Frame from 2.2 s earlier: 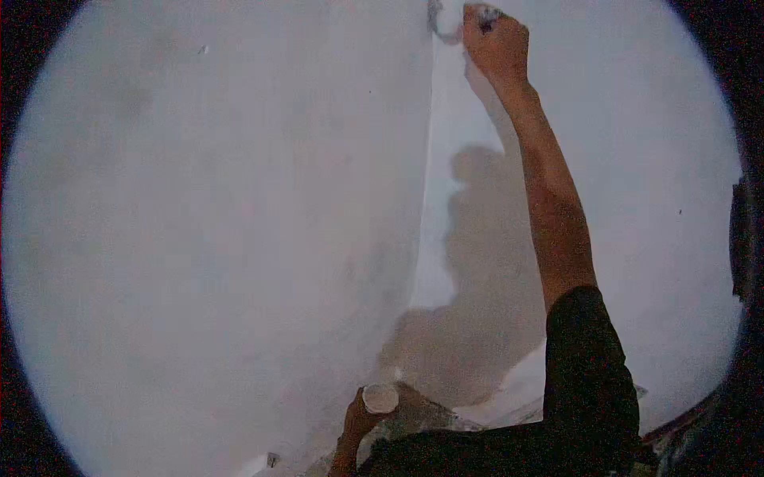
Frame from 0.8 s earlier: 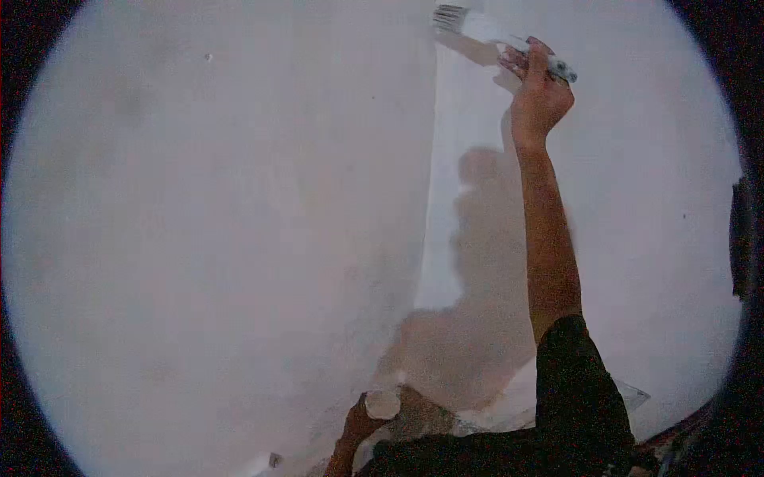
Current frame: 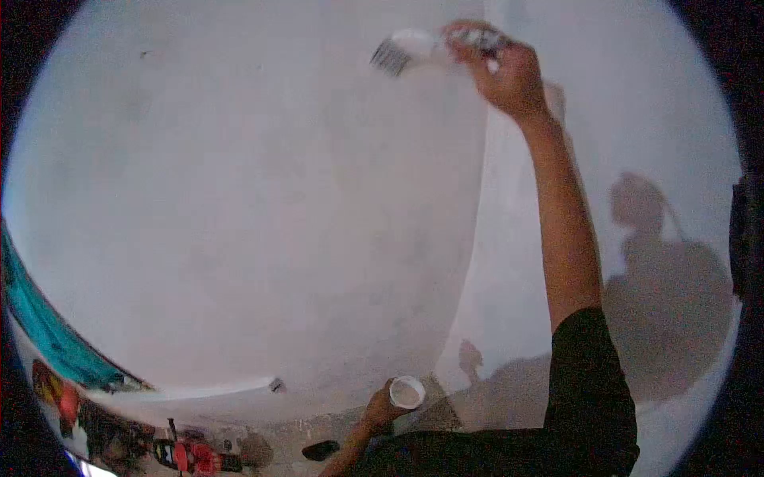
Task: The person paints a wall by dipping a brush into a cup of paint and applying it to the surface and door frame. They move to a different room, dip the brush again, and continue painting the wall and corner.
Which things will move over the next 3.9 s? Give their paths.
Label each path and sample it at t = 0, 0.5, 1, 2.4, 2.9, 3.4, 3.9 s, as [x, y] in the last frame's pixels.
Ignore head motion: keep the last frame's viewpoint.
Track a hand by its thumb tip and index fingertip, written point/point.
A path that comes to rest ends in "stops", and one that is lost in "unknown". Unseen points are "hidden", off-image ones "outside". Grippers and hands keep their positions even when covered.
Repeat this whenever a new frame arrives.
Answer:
white paintbrush: [432, 47] [276, 114] outside [253, 401] [268, 407] [270, 405] [281, 401]
small plastic paint cup: [406, 392] [369, 395] [343, 402] [262, 401] [279, 412] [268, 417] [278, 413]
left hand: [415, 405]/[399, 377] [381, 406]/[357, 383] [358, 413]/[334, 388] [276, 407]/[252, 383] [288, 425]/[263, 395] [282, 432]/[258, 403] [289, 429]/[268, 402]
right hand: [456, 46]/[452, 32] [298, 147]/[280, 126] outside [253, 405]/[247, 392] [260, 403]/[266, 402] [273, 389]/[276, 390] [285, 387]/[286, 385]

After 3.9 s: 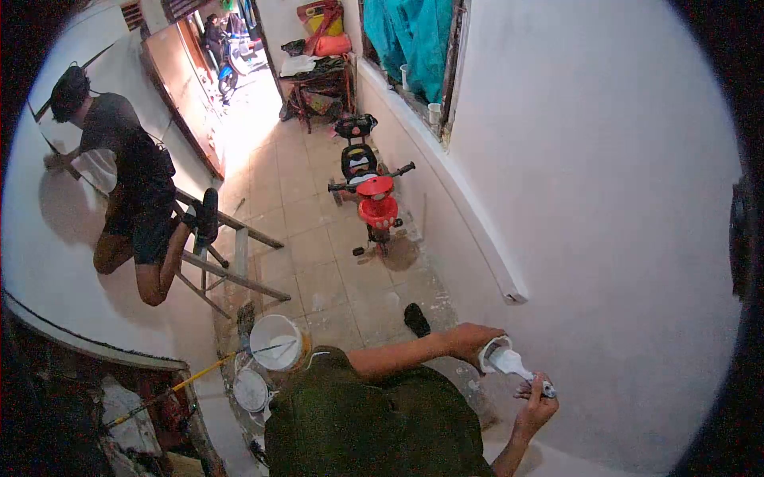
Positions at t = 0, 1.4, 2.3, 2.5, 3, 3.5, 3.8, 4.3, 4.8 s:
white paintbrush: [518, 368] [516, 367] [520, 373] [523, 374] [539, 370] [550, 370] [537, 377] [627, 371] [576, 375]
small plastic paint cup: [495, 354] [497, 355] [492, 347] [491, 345] [487, 322] [484, 333] [487, 345] [479, 347] [485, 353]
left hand: [481, 371]/[503, 339] [481, 370]/[504, 338] [478, 364]/[499, 330] [476, 361]/[498, 325] [483, 342]/[493, 304] [478, 351]/[487, 309] [478, 365]/[493, 327] [468, 368]/[486, 330] [473, 374]/[492, 338]
right hand: [538, 376]/[536, 371] [536, 376]/[533, 369] [540, 381]/[539, 379] [543, 382]/[542, 380] [560, 384]/[558, 380] [549, 388]/[546, 380] [538, 386]/[533, 381] [620, 382]/[621, 377] [556, 375]/[566, 375]

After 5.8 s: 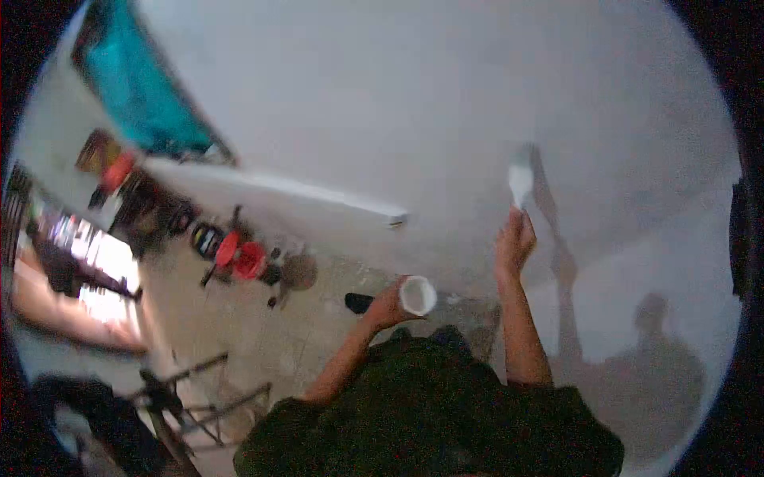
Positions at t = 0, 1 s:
white paintbrush: [519, 191] [563, 177]
small plastic paint cup: [417, 296] [401, 303]
left hand: [423, 314]/[412, 276] [408, 330]/[397, 284]
right hand: [513, 204]/[511, 200] [553, 200]/[554, 195]

